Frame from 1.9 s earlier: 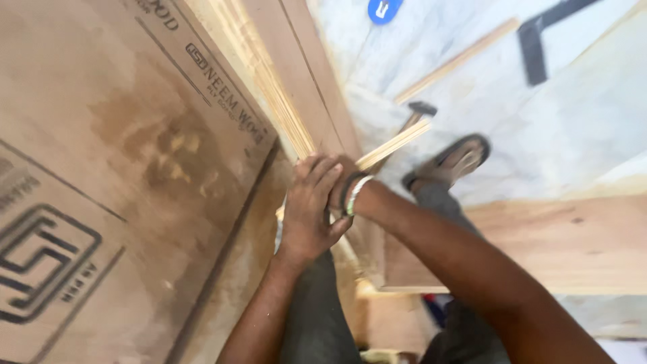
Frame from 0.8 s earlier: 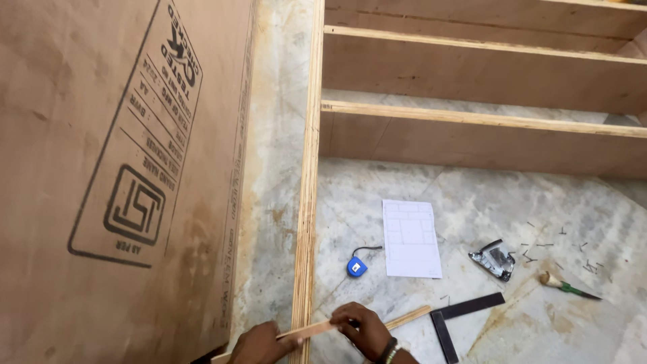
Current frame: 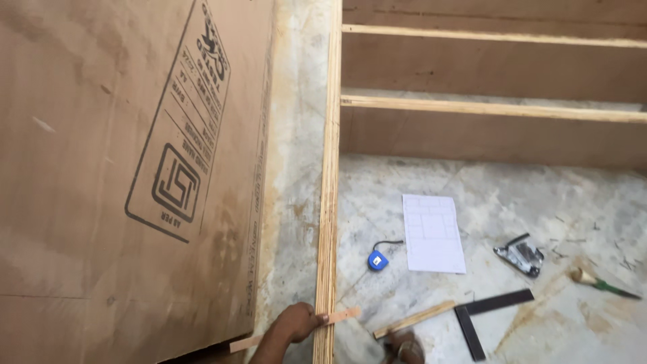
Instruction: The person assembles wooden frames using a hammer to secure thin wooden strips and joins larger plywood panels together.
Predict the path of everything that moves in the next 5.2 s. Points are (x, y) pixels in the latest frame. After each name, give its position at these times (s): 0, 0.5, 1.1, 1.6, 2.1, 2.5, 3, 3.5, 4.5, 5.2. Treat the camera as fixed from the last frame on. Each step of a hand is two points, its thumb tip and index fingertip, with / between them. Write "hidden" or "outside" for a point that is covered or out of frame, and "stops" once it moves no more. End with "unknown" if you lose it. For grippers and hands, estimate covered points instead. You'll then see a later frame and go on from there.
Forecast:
thin wooden strip with nails: (295, 329) (295, 324) (293, 324) (290, 325) (288, 320) (286, 325) (287, 324) (422, 343) outside outside
left hand: (327, 316)/(308, 326) (328, 312)/(310, 324) (321, 313)/(303, 322) (318, 312)/(299, 313) (320, 311)/(299, 312) (321, 310)/(300, 311) (320, 311)/(296, 314) outside/(421, 354) outside outside
right hand: (383, 319)/(380, 323) (387, 329)/(379, 343) (413, 356)/(407, 353) outside outside outside outside outside outside outside

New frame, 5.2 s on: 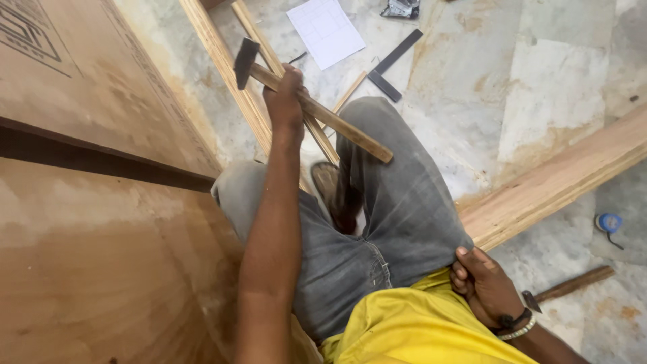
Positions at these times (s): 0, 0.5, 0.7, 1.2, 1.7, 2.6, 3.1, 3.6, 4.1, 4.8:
thin wooden strip with nails: (285, 86) (284, 104) (287, 112) (408, 188) (373, 163) (381, 168) (424, 158) (329, 169) (312, 161) (304, 162)
hammer with wooden handle: (311, 107) (297, 115) (299, 123) (378, 211) (354, 178) (360, 183) (401, 189) (331, 206) (328, 194) (326, 187)
smartphone in blue case: hidden hidden hidden hidden hidden (488, 260) (489, 197) (408, 162) (347, 133) (331, 131)
left hand: (296, 71)/(295, 71) (286, 81)/(280, 76) (293, 87)/(283, 82) (415, 194)/(414, 180) (394, 177)/(381, 166) (398, 179)/(394, 170) (452, 170)/(426, 160) (358, 167)/(348, 164) (333, 156)/(329, 162) (327, 148)/(318, 151)
right hand: (460, 248)/(461, 259) (455, 251)/(445, 253) (444, 254)/(439, 243) (454, 259)/(437, 247) (439, 232)/(441, 231) (513, 269)/(509, 258) (532, 223)/(519, 210) (442, 156)/(437, 148) (356, 99)/(346, 100) (336, 138)/(328, 131)

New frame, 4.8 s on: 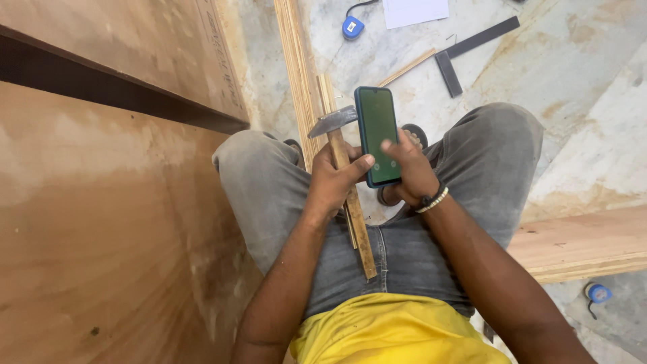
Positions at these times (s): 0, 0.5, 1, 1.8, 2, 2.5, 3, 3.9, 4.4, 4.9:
thin wooden strip with nails: (337, 162) (319, 142) (346, 118) (314, 104) (322, 112) (288, 84) (359, 31) (361, 46) (354, 51) (319, 60)
hammer with wooden handle: (351, 197) (338, 180) (351, 165) (329, 145) (337, 151) (308, 118) (348, 61) (332, 79) (381, 78) (407, 117)
smartphone in blue case: (378, 136) (370, 165) (377, 157) (351, 138) (360, 137) (378, 333) hidden hidden hidden hidden
left hand: (368, 157)/(356, 154) (349, 146)/(335, 139) (372, 128)/(368, 113) (345, 122)/(336, 108) (360, 136)/(350, 107) (322, 69)/(312, 74) (377, 53)/(359, 33) (370, 52)/(366, 39) (382, 52)/(367, 44) unknown
right hand: (382, 149)/(374, 131) (391, 176)/(364, 147) (398, 140)/(362, 146) (373, 175)/(359, 124) (361, 192)/(364, 123) (377, 325)/(355, 243) (372, 262)/(347, 219) (371, 47)/(355, 65) (413, 37)/(399, 44) (379, 74)/(378, 69)

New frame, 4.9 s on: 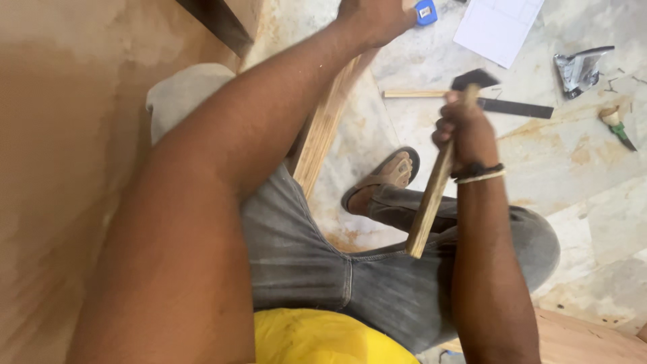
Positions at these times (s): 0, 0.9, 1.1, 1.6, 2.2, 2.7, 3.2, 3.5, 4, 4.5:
thin wooden strip with nails: (392, 38) (315, 4) (318, 9) (309, 32) (325, 33) (331, 38) (365, 11) (350, 5) (319, 37) (313, 39)
hammer with wooden handle: (443, 165) (369, 138) (373, 137) (382, 130) (388, 135) (357, 169) (357, 162) (398, 160) (400, 116) (400, 108)
right hand: (446, 102)/(447, 96) (361, 87)/(367, 92) (362, 89)/(371, 92) (372, 78)/(380, 81) (387, 80)/(391, 85) (362, 118)/(362, 122) (366, 106)/(364, 111) (409, 98)/(405, 99) (391, 103)/(390, 98) (391, 84)/(394, 87)

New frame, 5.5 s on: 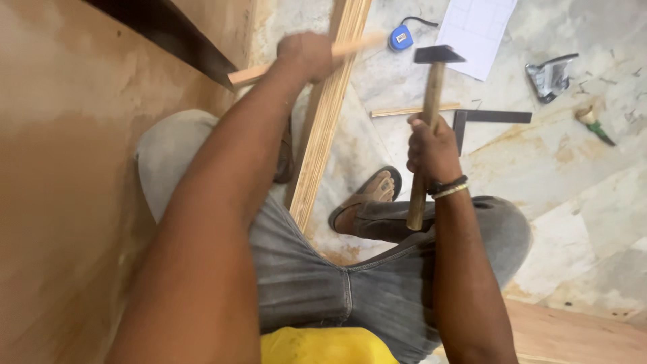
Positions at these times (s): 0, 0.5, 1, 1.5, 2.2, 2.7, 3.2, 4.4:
thin wooden strip with nails: (308, 59) (359, 37) (384, 44) (381, 54) (377, 48) (360, 44) (311, 62) (298, 76)
hammer with wooden handle: (427, 136) (436, 132) (411, 133) (409, 135) (405, 135) (402, 131) (383, 124) (402, 157)
left hand: (347, 55)/(330, 51) (368, 5)/(372, 26) (388, 19)/(390, 26) (383, 31)/(391, 40) (378, 17)/(379, 21) (348, 2)/(363, 24) (343, 66)/(332, 54) (335, 93)/(317, 87)
right hand: (417, 119)/(413, 120) (437, 103)/(431, 104) (402, 110)/(398, 111) (399, 114)/(399, 112) (390, 120)/(396, 114) (386, 118)/(395, 110) (363, 114)/(374, 106) (389, 151)/(390, 152)

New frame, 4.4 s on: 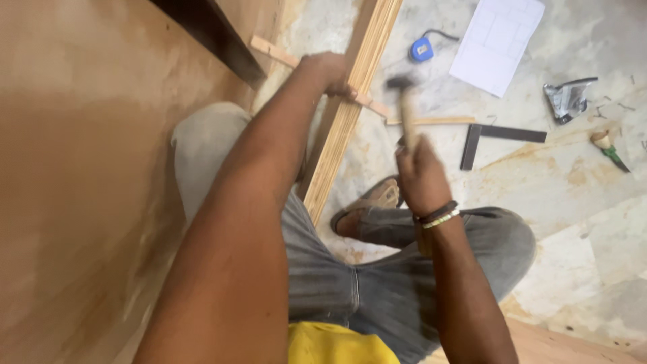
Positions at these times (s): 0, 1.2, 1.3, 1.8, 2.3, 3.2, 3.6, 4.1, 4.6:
thin wooden strip with nails: (319, 76) (320, 76) (320, 75) (321, 75) (322, 81) (328, 83) (403, 94) (339, 124) (341, 102)
hammer with wooden handle: (414, 164) (455, 134) (429, 158) (465, 137) (435, 162) (448, 245) (486, 154) (425, 127) (346, 138)
left hand: (353, 96)/(336, 89) (354, 98)/(335, 89) (353, 96)/(335, 88) (353, 98)/(334, 88) (358, 97)/(333, 95) (354, 103)/(339, 91) (424, 93)/(410, 83) (345, 129)/(342, 120) (352, 110)/(338, 98)
right hand: (402, 157)/(403, 158) (444, 116)/(432, 114) (428, 124)/(415, 128) (444, 121)/(438, 124) (426, 156)/(426, 169) (412, 271)/(402, 256) (474, 138)/(481, 136) (412, 118)/(415, 116) (339, 121)/(344, 126)

